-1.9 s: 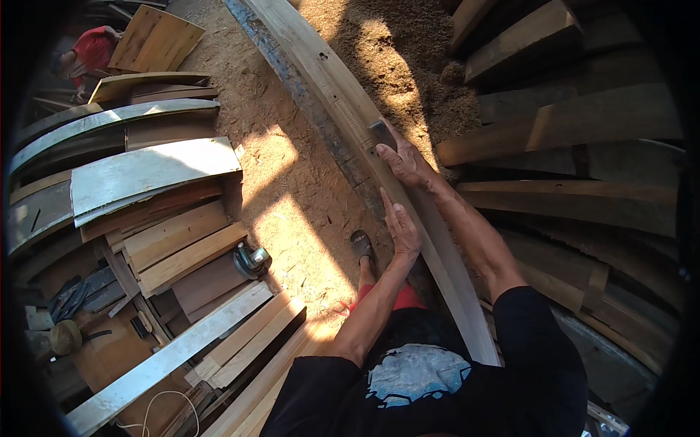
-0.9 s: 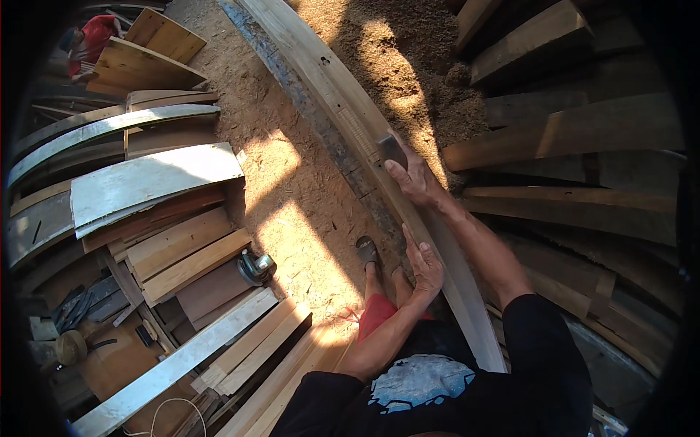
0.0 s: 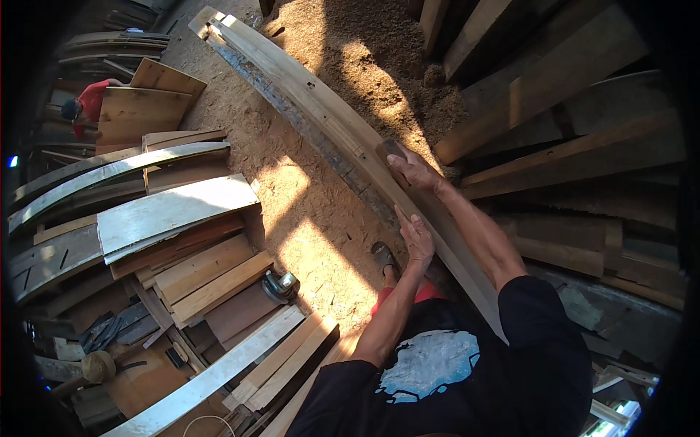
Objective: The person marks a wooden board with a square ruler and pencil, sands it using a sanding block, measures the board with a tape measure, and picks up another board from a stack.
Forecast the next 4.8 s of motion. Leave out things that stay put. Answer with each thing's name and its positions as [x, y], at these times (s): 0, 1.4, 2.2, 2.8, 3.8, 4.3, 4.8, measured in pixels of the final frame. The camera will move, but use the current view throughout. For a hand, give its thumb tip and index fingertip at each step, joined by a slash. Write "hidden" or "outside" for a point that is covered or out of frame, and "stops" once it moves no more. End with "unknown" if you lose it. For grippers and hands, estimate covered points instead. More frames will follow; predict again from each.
sanding block: [392, 154] [487, 253] [480, 271] [374, 267] [383, 205] [412, 237] [411, 234]
long pale wooden board with knot holes: [361, 142] [363, 146] [359, 134] [370, 146] [369, 150] [378, 159] [378, 159]
left hand: [415, 216]/[398, 205] [319, 160]/[316, 127] [325, 127]/[336, 114] [332, 122]/[352, 113] [326, 131]/[338, 123] stops
right hand: [390, 161]/[390, 147] [501, 259]/[492, 244] [488, 283]/[491, 266] [378, 278]/[391, 272] [383, 189]/[390, 218] [415, 223]/[416, 249] [413, 219]/[414, 247]

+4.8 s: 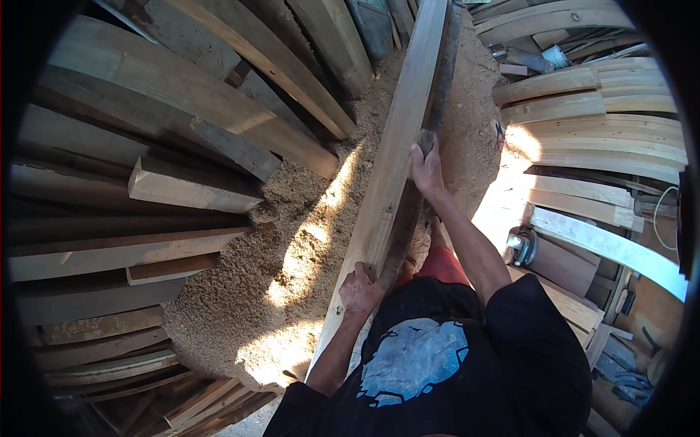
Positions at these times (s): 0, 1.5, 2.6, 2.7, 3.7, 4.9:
sanding block: [424, 144] [434, 113] [497, 106] [497, 102] hidden hidden
yellow and black tape measure: outside outside outside outside [443, 1] [465, 124]
long pale wooden board with knot holes: [376, 213] [372, 220] [392, 159] [396, 143] [411, 139] [394, 225]
left hand: [376, 277]/[362, 269] [372, 274]/[358, 266] [394, 195]/[378, 185] [403, 168]/[386, 157] [428, 113]/[415, 105] [453, 134]/[445, 134]
right hand: [412, 149]/[433, 136] [438, 101]/[430, 103] [499, 109]/[496, 110] [501, 105]/[497, 106] [450, 7]/[442, 1] [458, 128]/[439, 127]

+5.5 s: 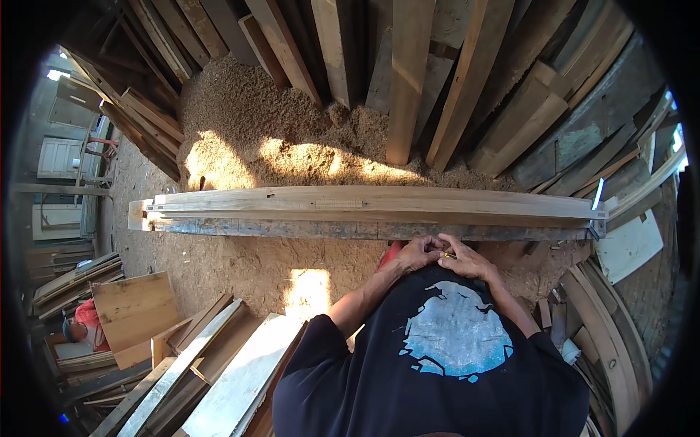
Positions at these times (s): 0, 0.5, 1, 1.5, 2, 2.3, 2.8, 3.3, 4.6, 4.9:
yellow and black tape measure: [448, 255] [444, 256] [472, 203] [458, 202] [452, 202] [451, 204] stops
left hand: [442, 255]/[440, 248] [435, 257]/[435, 252] [341, 194]/[341, 190] [341, 193]/[340, 189] [339, 194]/[339, 192] stops
right hand: [441, 264]/[443, 237] [442, 264]/[439, 236] [472, 213]/[466, 195] [457, 210]/[452, 195] [451, 210]/[446, 195] [451, 211]/[447, 196] [448, 210]/[445, 195] stops

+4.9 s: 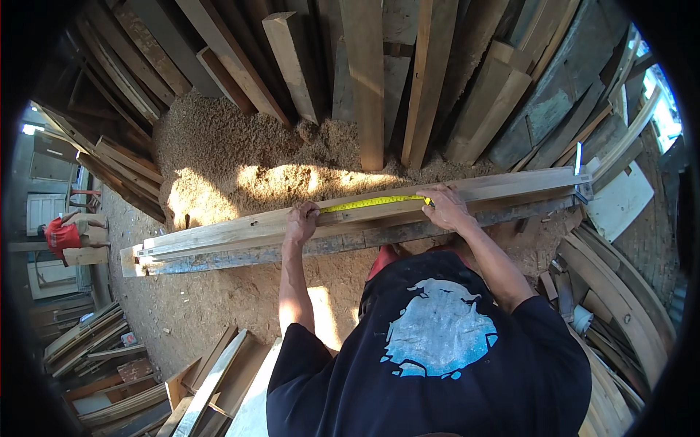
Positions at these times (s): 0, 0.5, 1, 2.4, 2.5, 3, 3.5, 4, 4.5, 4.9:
yellow and black tape measure: [427, 201] [428, 201] [426, 200] [429, 202] [428, 202] [430, 209] [479, 237] [560, 222] [591, 187] [584, 182]
long pale wooden board with knot holes: [339, 216] [339, 216] [339, 216] [339, 216] [339, 216] [339, 216] [370, 215] [406, 203] [446, 211] [444, 215]
left hand: [317, 212]/[316, 208] [316, 211]/[316, 209] [318, 212]/[318, 209] [316, 211]/[315, 208] [316, 211]/[315, 207] [325, 212]/[325, 209] [407, 219]/[403, 193] [439, 211]/[442, 194] [475, 212]/[475, 197] [476, 211]/[477, 199]
right hand: [426, 210]/[420, 194] [426, 210]/[420, 194] [428, 210]/[422, 193] [425, 210]/[420, 194] [424, 210]/[419, 193] [427, 217]/[420, 195] [464, 243]/[472, 224] [553, 215]/[557, 220] [581, 188]/[587, 194] [580, 183]/[586, 184]

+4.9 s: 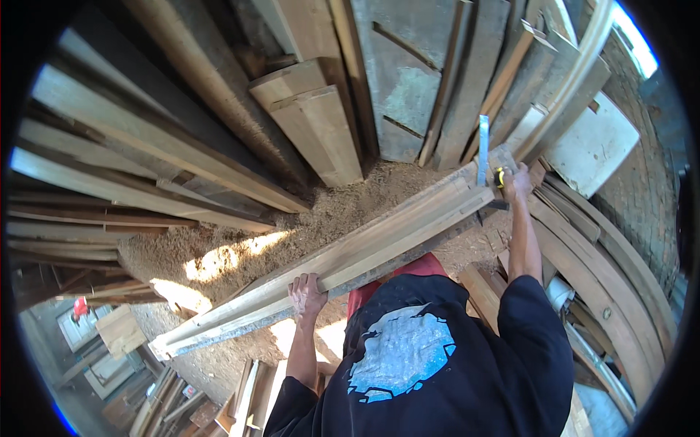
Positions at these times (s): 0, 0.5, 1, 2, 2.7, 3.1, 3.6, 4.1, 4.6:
long pale wooden board with knot holes: [291, 303] [277, 299] [259, 302] [276, 302] [256, 303] [248, 315] [243, 307] [240, 307] [269, 296]
left hand: [322, 288]/[318, 278] [331, 277]/[326, 266] [284, 301]/[269, 304] [255, 317]/[264, 301] [265, 311]/[275, 305] [262, 311]/[264, 315] [256, 301]/[258, 311] [245, 298]/[245, 310] [233, 308]/[220, 325]
right hand: [504, 167]/[518, 162] [373, 266]/[362, 243] [358, 263]/[347, 248] [363, 280]/[369, 252] [369, 265]/[374, 239] [342, 284]/[343, 261] [370, 272]/[356, 250] [354, 274]/[343, 257] [331, 288]/[320, 268]

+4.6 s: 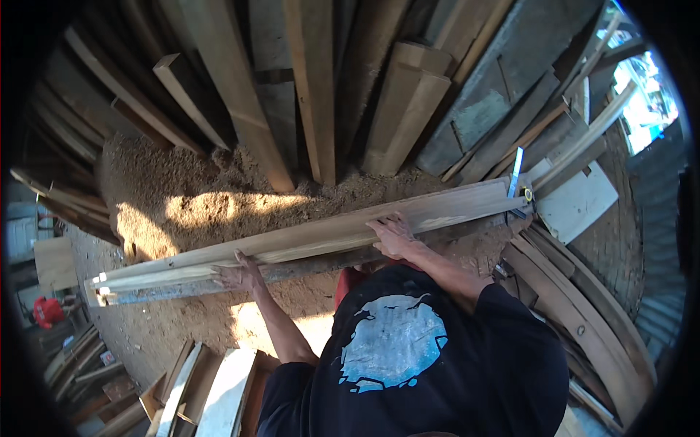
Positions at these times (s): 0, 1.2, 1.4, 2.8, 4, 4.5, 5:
long pale wooden board with knot holes: [290, 247] [345, 240] [341, 245] [313, 238] [302, 239] stops
long tan wooden plank: [312, 66] [312, 66] [312, 66] [312, 66] [312, 66] outside outside
left hand: [237, 251]/[209, 268] [351, 255]/[357, 233] [353, 258]/[358, 234] [363, 237]/[358, 220] [325, 40]/[284, 11] outside outside
right hand: [377, 247]/[371, 225] [501, 220]/[502, 200] [509, 220]/[510, 199] [445, 223]/[445, 208] [392, 223]/[394, 214] [412, 211]/[412, 203] [411, 142]/[413, 129]

